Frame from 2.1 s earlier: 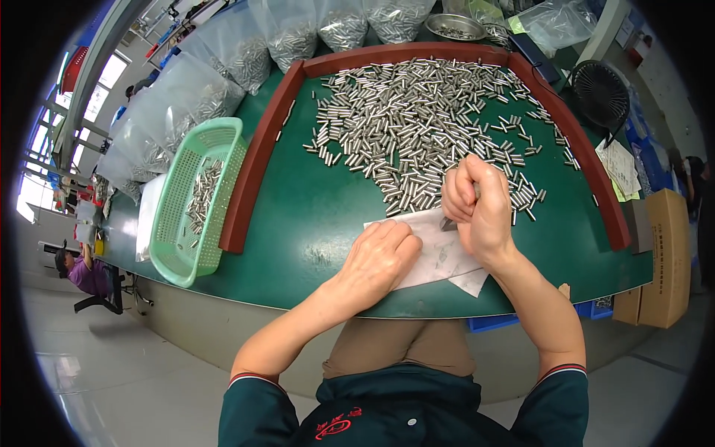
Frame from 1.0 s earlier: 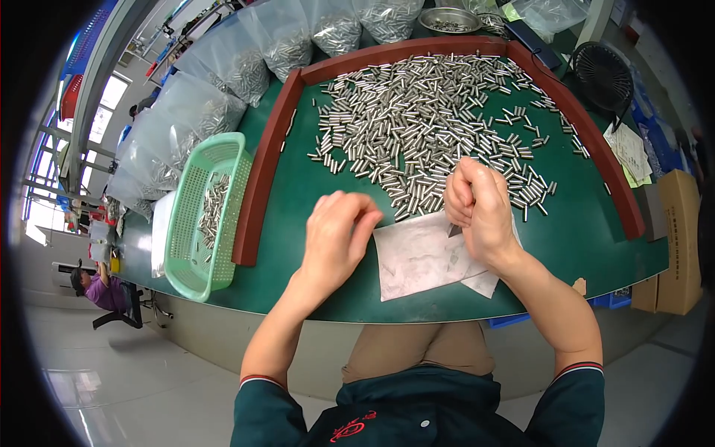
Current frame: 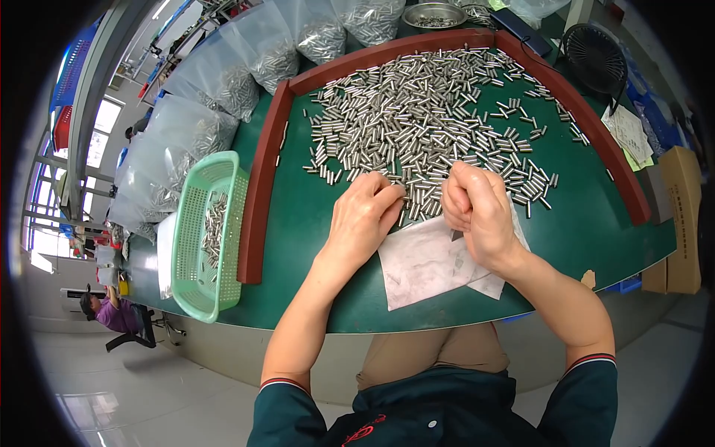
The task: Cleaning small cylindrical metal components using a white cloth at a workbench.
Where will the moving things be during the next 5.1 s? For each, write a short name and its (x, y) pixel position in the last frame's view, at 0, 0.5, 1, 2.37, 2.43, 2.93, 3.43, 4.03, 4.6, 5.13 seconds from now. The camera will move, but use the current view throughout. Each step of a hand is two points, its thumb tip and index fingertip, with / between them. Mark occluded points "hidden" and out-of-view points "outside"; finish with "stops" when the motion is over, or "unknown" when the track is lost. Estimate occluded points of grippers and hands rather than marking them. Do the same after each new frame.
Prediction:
small bunch of steel pins: hidden hidden (424, 243) (409, 232) (410, 232) (405, 229) (400, 225) (364, 222) hidden hidden
left hand: (393, 203)/(396, 192) (397, 210)/(399, 204) (419, 255)/(418, 240) (404, 239)/(409, 230) (404, 238)/(410, 229) (403, 232)/(407, 225) (392, 217)/(410, 226) (358, 198)/(374, 214) (386, 211)/(380, 208) (376, 206)/(382, 199)

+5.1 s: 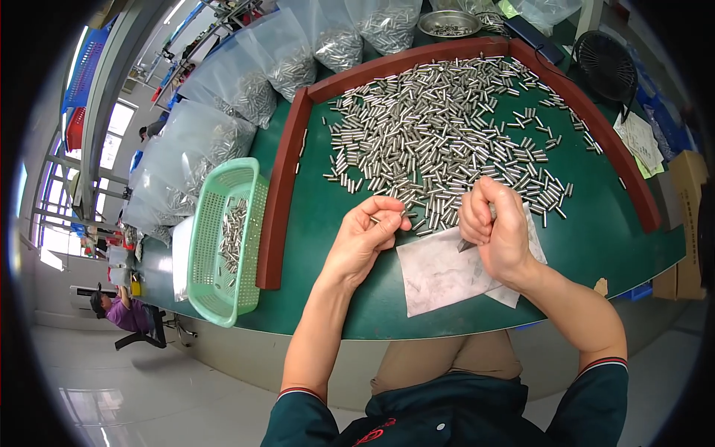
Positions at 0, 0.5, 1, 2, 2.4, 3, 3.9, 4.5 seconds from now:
steel pin: (401, 215) (399, 211) (384, 212) hidden hidden hidden hidden hidden
pair of steel pins: hidden hidden hidden (399, 216) (391, 220) (395, 218) (431, 251) (433, 253)
left hand: (395, 216)/(401, 209) (391, 211)/(404, 209) (378, 199)/(392, 206) (390, 219)/(389, 214) (395, 220)/(378, 225) (395, 223)/(396, 216) (427, 259)/(422, 253) (427, 261)/(424, 255)

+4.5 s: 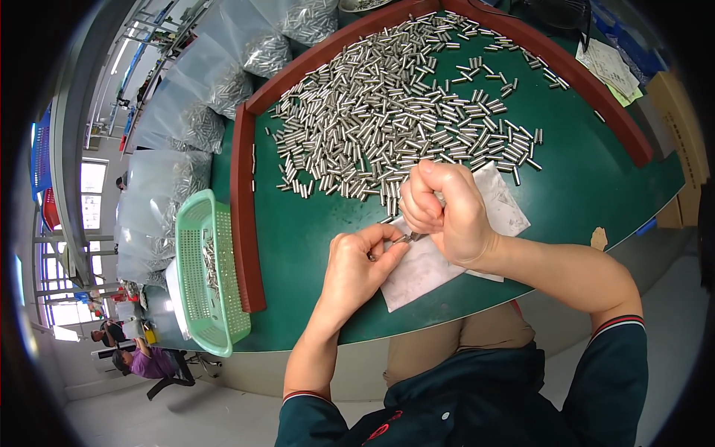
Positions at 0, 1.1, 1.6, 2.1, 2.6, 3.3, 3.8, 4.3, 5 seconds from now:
pair of steel pins: (403, 238) (405, 239) (401, 238) (379, 223) (381, 222) (374, 213) (364, 213) (355, 215) hidden
left hand: (399, 248)/(394, 242) (403, 248)/(395, 241) (402, 247)/(397, 239) (379, 231)/(379, 228) (381, 230)/(378, 226) (362, 211)/(384, 210) (353, 207)/(377, 209) (340, 207)/(361, 215) (380, 224)/(374, 215)

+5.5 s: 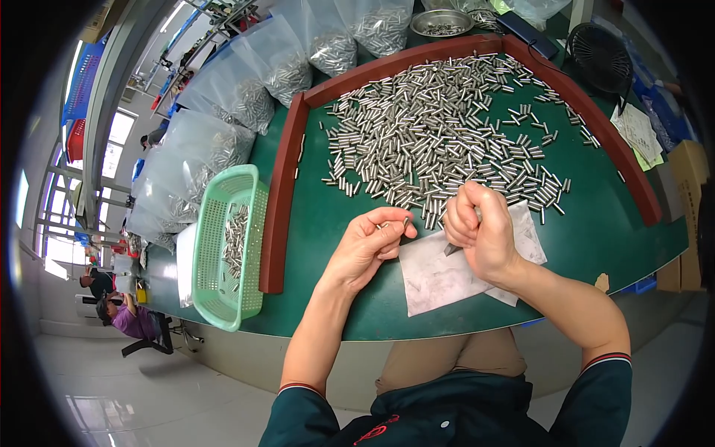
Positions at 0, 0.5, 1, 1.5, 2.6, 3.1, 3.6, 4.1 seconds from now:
steel pin: (406, 223) (404, 228) (437, 257) (436, 257) (435, 258) (419, 242) (404, 226) hidden
left hand: (397, 224)/(403, 221) (397, 225)/(408, 223) (433, 264)/(424, 258) (431, 264)/(421, 262) (433, 263)/(421, 262) (414, 242)/(412, 245) (398, 222)/(412, 217) (412, 216)/(411, 203)

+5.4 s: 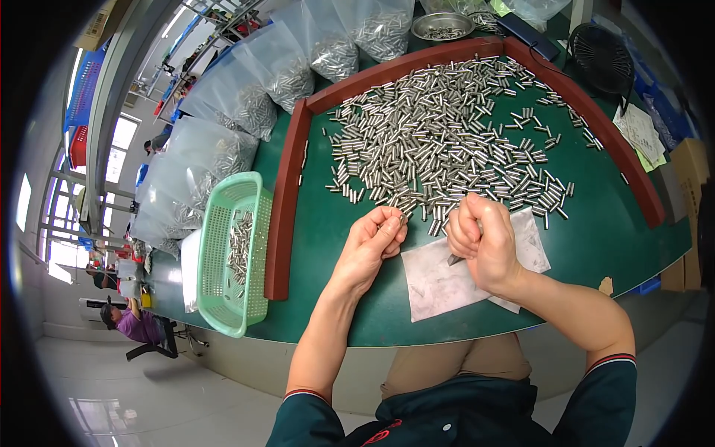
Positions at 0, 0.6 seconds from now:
steel pin: (402, 218) (436, 261)
left hand: (396, 217)/(400, 221) (431, 266)/(420, 265)

